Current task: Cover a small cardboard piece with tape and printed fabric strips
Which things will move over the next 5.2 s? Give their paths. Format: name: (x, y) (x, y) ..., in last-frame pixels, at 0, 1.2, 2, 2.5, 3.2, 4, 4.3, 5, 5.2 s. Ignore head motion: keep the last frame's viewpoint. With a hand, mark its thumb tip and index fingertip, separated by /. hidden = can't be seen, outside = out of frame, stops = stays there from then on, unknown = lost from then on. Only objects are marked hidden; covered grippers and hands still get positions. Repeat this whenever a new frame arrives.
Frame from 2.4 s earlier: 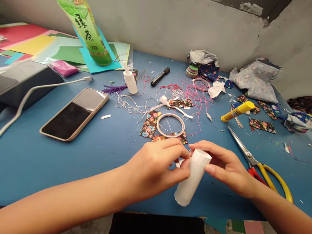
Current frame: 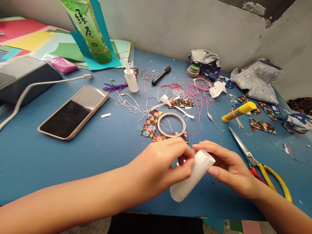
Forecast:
white plastic tube cap: (193, 176) (191, 165) (191, 162) (192, 164) (190, 166) (194, 158) (193, 159) (192, 165) (193, 164)
left hand: (190, 159)/(191, 166) (193, 158)/(196, 160) (193, 153)/(194, 158) (192, 160)/(196, 162) (195, 156)/(194, 165) (192, 154)/(195, 159) (187, 149)/(189, 157) (191, 153)/(197, 154) (196, 162)/(196, 163)
right hand: (207, 168)/(194, 149) (204, 165)/(198, 146) (202, 168)/(198, 149) (201, 171)/(197, 151) (199, 174)/(193, 153) (203, 166)/(200, 149) (203, 166)/(199, 149) (204, 172)/(201, 149) (204, 175)/(201, 150)

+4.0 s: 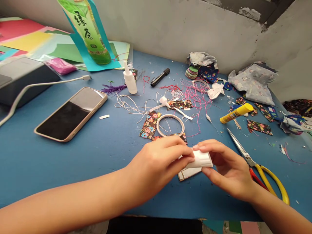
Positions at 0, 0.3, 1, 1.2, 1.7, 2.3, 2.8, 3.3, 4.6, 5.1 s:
white plastic tube cap: (193, 159) (192, 161) (191, 167) (191, 166) (189, 163) (188, 160) (187, 159) (191, 168) (191, 181) (189, 188)
left hand: (191, 155)/(194, 161) (186, 151)/(188, 159) (190, 154)/(195, 156) (195, 163)/(195, 164) (193, 167)/(202, 170) (191, 159)/(196, 162) (191, 158)/(193, 161) (195, 166)/(194, 168) (191, 177)/(189, 187) (191, 174)/(188, 184)
right hand: (202, 168)/(198, 151) (202, 167)/(198, 151) (203, 173)/(200, 150) (203, 177)/(200, 152) (196, 172)/(197, 152) (190, 173)/(195, 153) (195, 173)/(199, 151) (200, 183)/(197, 157) (203, 185)/(189, 159) (202, 185)/(187, 160)

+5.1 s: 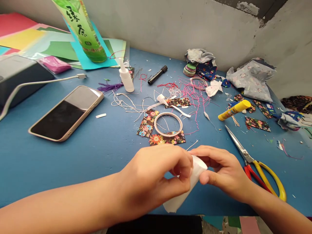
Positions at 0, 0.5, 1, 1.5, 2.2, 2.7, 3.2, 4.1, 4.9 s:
white plastic tube cap: (185, 185) (192, 166) (195, 158) (195, 156) (194, 160) (191, 164) (190, 164) (193, 169) (192, 171)
left hand: (188, 170)/(184, 181) (192, 162)/(195, 160) (188, 164)/(194, 161) (188, 162)/(189, 170) (191, 166)/(197, 164) (193, 165)/(191, 168) (188, 170)/(188, 167) (189, 165)/(190, 173) (189, 143)/(184, 146)
right hand: (198, 182)/(184, 157) (202, 184)/(197, 154) (196, 177)/(202, 155) (194, 173)/(204, 155) (199, 184)/(204, 155) (197, 186)/(201, 160) (195, 183)/(200, 158) (201, 181)/(198, 156) (216, 160)/(205, 144)

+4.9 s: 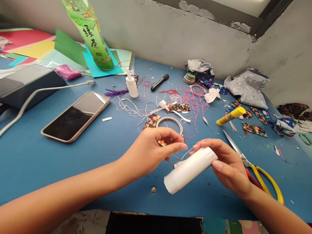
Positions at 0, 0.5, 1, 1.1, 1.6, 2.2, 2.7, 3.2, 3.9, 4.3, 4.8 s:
white plastic tube cap: (191, 170) (195, 166) (204, 152) (207, 149) (205, 154) (209, 158) (207, 157) (212, 156) (211, 157) (212, 159) (213, 157)
left hand: (188, 145)/(184, 148) (170, 127)/(164, 138) (175, 137)/(176, 141) (182, 150)/(184, 153) (180, 163)/(183, 170) (185, 175)/(188, 179) (184, 171)/(184, 177) (187, 169)/(188, 169) (167, 137)/(170, 140) (147, 124)/(150, 125) (182, 168)/(187, 175)
right hand: (213, 161)/(203, 146) (216, 155)/(207, 142) (226, 147)/(220, 136) (229, 148)/(225, 136) (225, 149)/(220, 137) (228, 147)/(217, 137) (227, 143)/(214, 137) (233, 144)/(219, 135) (235, 145)/(226, 133) (237, 148)/(228, 135) (235, 145)/(227, 134)

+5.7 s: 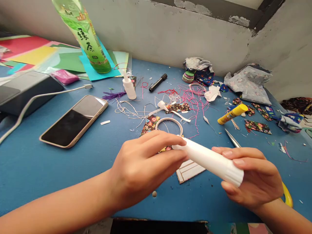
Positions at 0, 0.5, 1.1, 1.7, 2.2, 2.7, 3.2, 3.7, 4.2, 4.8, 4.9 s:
white plastic tube cap: (209, 161) (213, 166) (213, 167) (216, 167) (220, 169) (206, 161) (212, 161) (200, 157) (198, 159) (198, 159) (201, 161)
left hand: (181, 157)/(186, 155) (183, 157)/(186, 156) (181, 160)/(191, 160) (179, 158)/(189, 157) (184, 162)/(190, 162) (182, 155)/(186, 153) (181, 153)/(186, 157) (176, 137)/(170, 137) (173, 137)/(176, 122) (173, 145)/(170, 138) (176, 142)/(177, 143)
right hand: (217, 178)/(235, 166) (222, 190)/(244, 178) (226, 192)/(241, 181) (230, 186)/(244, 171) (238, 196)/(252, 174) (224, 177)/(234, 162) (228, 175)/(238, 160) (222, 169)/(227, 154) (219, 170)/(221, 153) (220, 169)/(222, 154) (223, 167)/(228, 157)

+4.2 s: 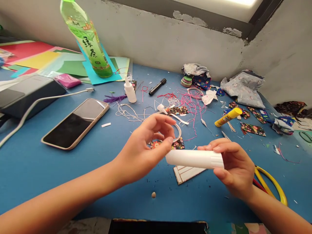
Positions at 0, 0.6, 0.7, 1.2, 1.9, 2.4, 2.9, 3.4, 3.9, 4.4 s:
white plastic tube cap: (195, 159) (195, 158) (198, 160) (209, 156) (208, 157) (210, 157) (212, 158) (211, 157) (208, 159) (202, 159)
left hand: (172, 138)/(174, 124) (172, 146)/(169, 139) (175, 143)/(176, 144) (179, 149)/(184, 152) (178, 150)/(180, 153) (181, 155)/(183, 157) (180, 156)/(183, 157) (177, 147)/(178, 152) (170, 129)/(164, 130) (186, 161)/(191, 156)
right hand: (214, 168)/(216, 153) (215, 167)/(216, 153) (217, 166)/(221, 155) (225, 162)/(237, 153) (225, 161)/(235, 151) (225, 163)/(238, 154) (228, 165)/(238, 156) (228, 165)/(237, 157) (225, 166)/(236, 158) (216, 167)/(227, 159)

